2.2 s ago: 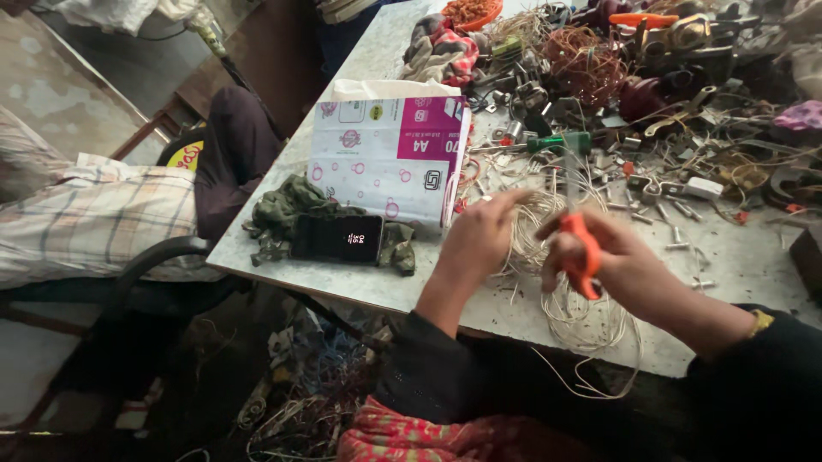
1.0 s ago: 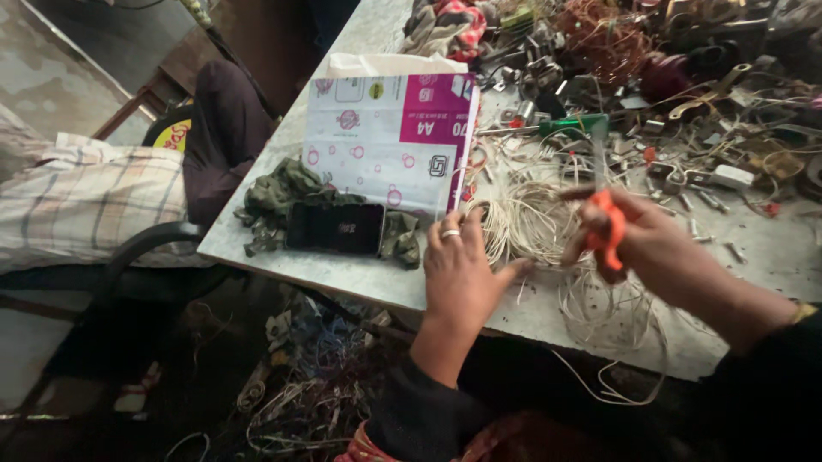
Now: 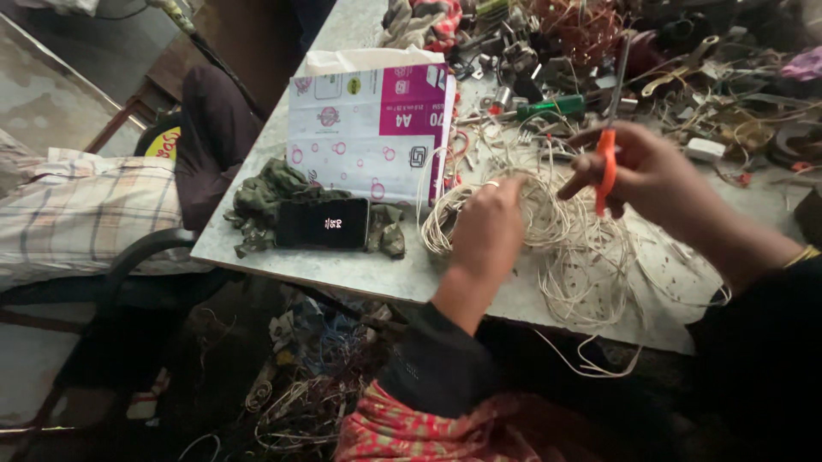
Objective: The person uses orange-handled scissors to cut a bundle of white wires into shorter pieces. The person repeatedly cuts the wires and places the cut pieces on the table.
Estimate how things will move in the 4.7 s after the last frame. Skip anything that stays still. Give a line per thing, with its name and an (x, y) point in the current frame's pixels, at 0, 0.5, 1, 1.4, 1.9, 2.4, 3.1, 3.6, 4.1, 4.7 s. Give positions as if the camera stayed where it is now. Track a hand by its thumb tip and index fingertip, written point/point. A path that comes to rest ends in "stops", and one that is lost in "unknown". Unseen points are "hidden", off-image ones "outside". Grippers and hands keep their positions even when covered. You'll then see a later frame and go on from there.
orange-handled scissors: (609, 135) (582, 159) (543, 223) (539, 217) (542, 213) (551, 206) (543, 215) (684, 75) (691, 67) (604, 154)
loose bundle of white wires: (552, 225) (552, 225) (552, 225) (552, 225) (552, 225) (552, 225) (552, 225) (552, 225) (558, 205) (494, 194)
left hand: (516, 191)/(522, 174) (511, 175)/(505, 168) (485, 163)/(484, 157) (501, 176)/(504, 168) (491, 169)/(493, 162) (465, 164)/(469, 157) (496, 173)/(496, 163) (560, 170)/(554, 159) (559, 226)/(546, 170) (468, 190)/(453, 160)
right hand: (579, 162)/(570, 154) (556, 183)/(547, 174) (549, 221)/(530, 263) (547, 216)/(527, 255) (532, 226)/(533, 248) (544, 222)/(544, 244) (532, 237)/(535, 254) (658, 93)/(643, 116) (662, 88)/(648, 104) (573, 180)/(579, 183)

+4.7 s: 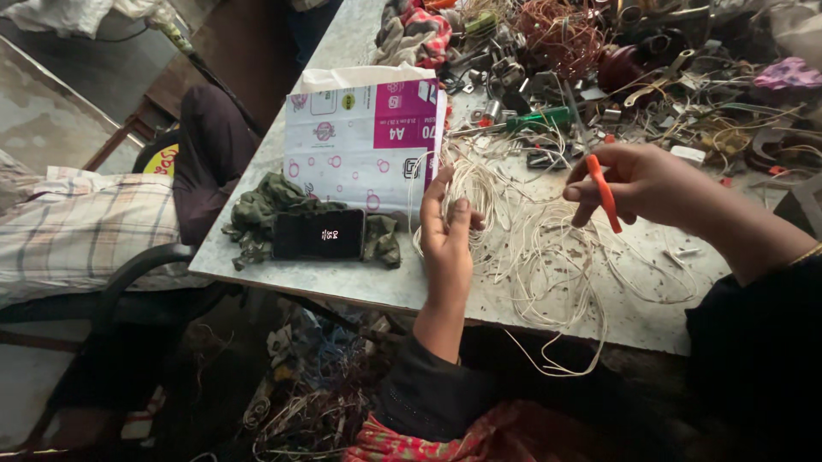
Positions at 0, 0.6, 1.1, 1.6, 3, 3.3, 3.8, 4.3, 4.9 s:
orange-handled scissors: (593, 164) (586, 181) (585, 183) (607, 155) (551, 206) (581, 174) (590, 159) (600, 146) (596, 149)
loose bundle of white wires: (485, 205) (487, 207) (525, 221) (536, 225) (491, 197) (487, 196) (476, 197) (494, 196) (519, 233)
left hand: (463, 201)/(448, 173) (495, 205)/(460, 171) (585, 333)/(557, 201) (561, 274)/(556, 199) (462, 210)/(449, 181) (456, 209)/(445, 180) (428, 212)/(431, 185) (490, 222)/(481, 172) (535, 235)/(513, 188)
right hand: (564, 190)/(571, 192) (562, 212)/(573, 211) (566, 212)/(584, 208) (580, 186)/(585, 189) (538, 243)/(533, 228) (561, 209)/(555, 195) (566, 191)/(566, 177) (578, 159)/(567, 163) (577, 191)/(573, 163)

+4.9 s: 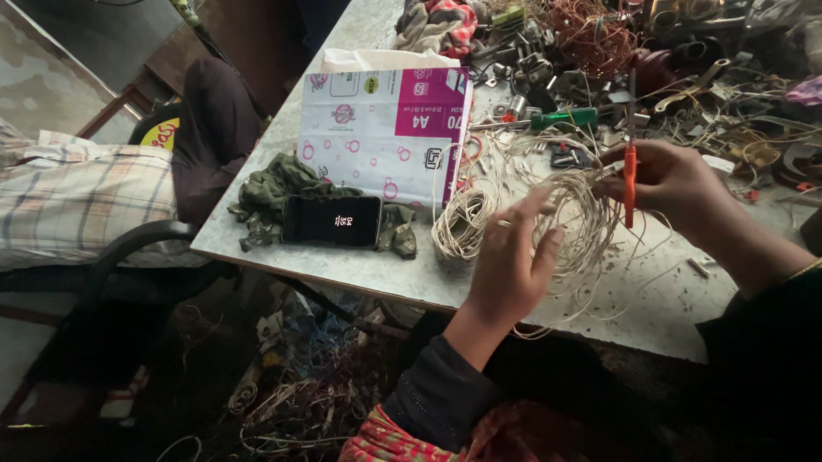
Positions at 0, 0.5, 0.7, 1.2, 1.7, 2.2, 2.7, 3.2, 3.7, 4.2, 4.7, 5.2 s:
orange-handled scissors: (631, 151) (636, 153) (636, 148) (667, 128) (552, 231) (506, 218) (577, 208) (569, 197) (577, 206) (579, 212) (581, 214) (588, 194)
loose bundle of white wires: (569, 231) (561, 238) (554, 242) (555, 242) (564, 251) stops
tight coil of white wires: (462, 225) (462, 225) (462, 225) (462, 225) (462, 225) (462, 225) (462, 225) (462, 225) (462, 225) (469, 223) (475, 221) (480, 220)
left hand: (569, 235)/(549, 185) (541, 221)/(522, 187) (526, 217)/(525, 204) (529, 221)/(527, 192) (572, 244)/(551, 214) (522, 219)/(508, 206) (530, 229)/(519, 205) (520, 213)/(506, 191) (530, 177)/(535, 126) (516, 131)/(509, 127) (532, 197)/(490, 120) (485, 254)/(465, 207)
right hand: (608, 193)/(603, 164) (606, 190)/(594, 167) (609, 185)/(599, 163) (626, 157)/(639, 131) (565, 258)/(561, 202) (561, 243)/(558, 205) (564, 237)/(548, 183) (564, 229)/(558, 178) (560, 227)/(567, 201) (569, 231)/(572, 201) (573, 233)/(579, 198) (579, 220)/(578, 181)

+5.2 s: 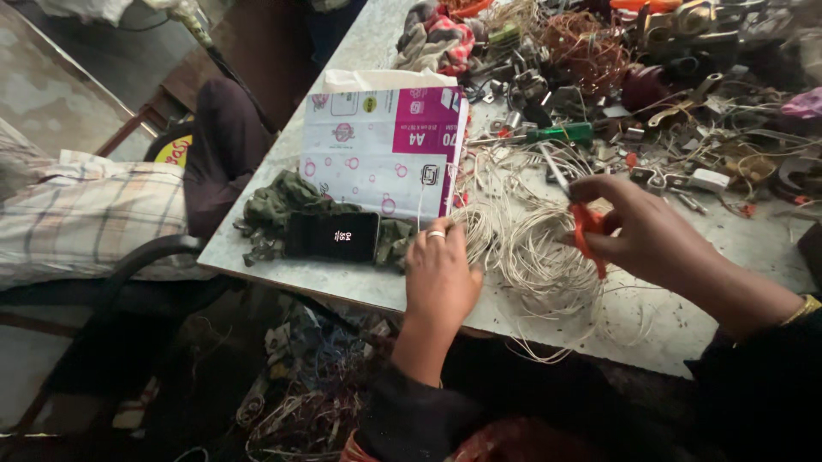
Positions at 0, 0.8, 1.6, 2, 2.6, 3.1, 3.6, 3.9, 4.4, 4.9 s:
orange-handled scissors: (575, 208) (549, 239) (550, 237) (550, 230) (559, 230) (568, 210) (562, 205) (550, 217) (645, 145) (624, 162)
tight coil of white wires: (470, 234) (428, 216) (424, 198) (382, 189) (315, 217) (347, 209) (494, 223) (516, 219) (474, 218) (476, 227)
left hand: (477, 266)/(457, 220) (408, 211)/(401, 199) (430, 203)/(411, 186) (376, 206)/(366, 186) (303, 286)/(299, 239) (338, 257)/(313, 210) (490, 241)/(482, 214) (524, 256)/(505, 223) (463, 245)/(447, 215) (499, 248)/(473, 211)
right hand: (566, 234)/(566, 196) (551, 260)/(541, 225) (548, 258)/(537, 226) (546, 256)/(544, 221) (566, 254)/(555, 221) (562, 238)/(567, 208) (555, 237)/(551, 209) (542, 246)/(545, 205) (620, 165)/(638, 136) (607, 184)/(610, 161)

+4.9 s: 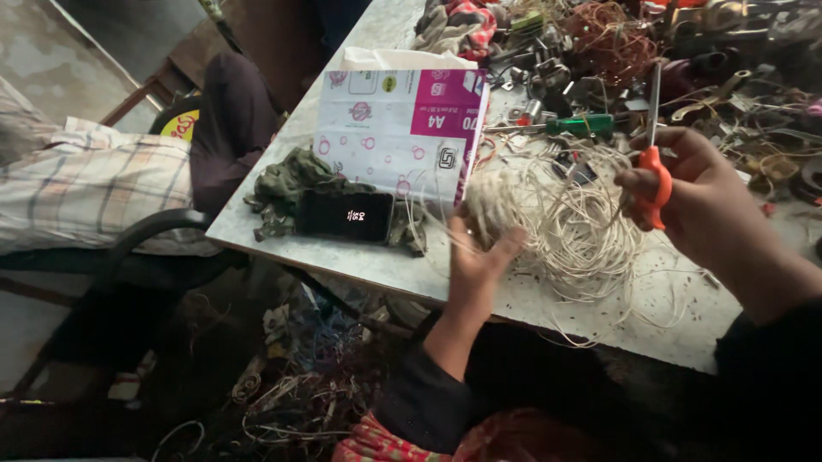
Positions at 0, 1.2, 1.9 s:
orange-handled scissors: (650, 151) (645, 154) (558, 244)
tight coil of white wires: (496, 212) (494, 208) (491, 228)
left hand: (519, 234)/(492, 196) (535, 220)/(523, 211) (506, 215)/(491, 186)
right hand: (633, 173)/(635, 150) (615, 191)/(653, 136) (560, 272)/(545, 229)

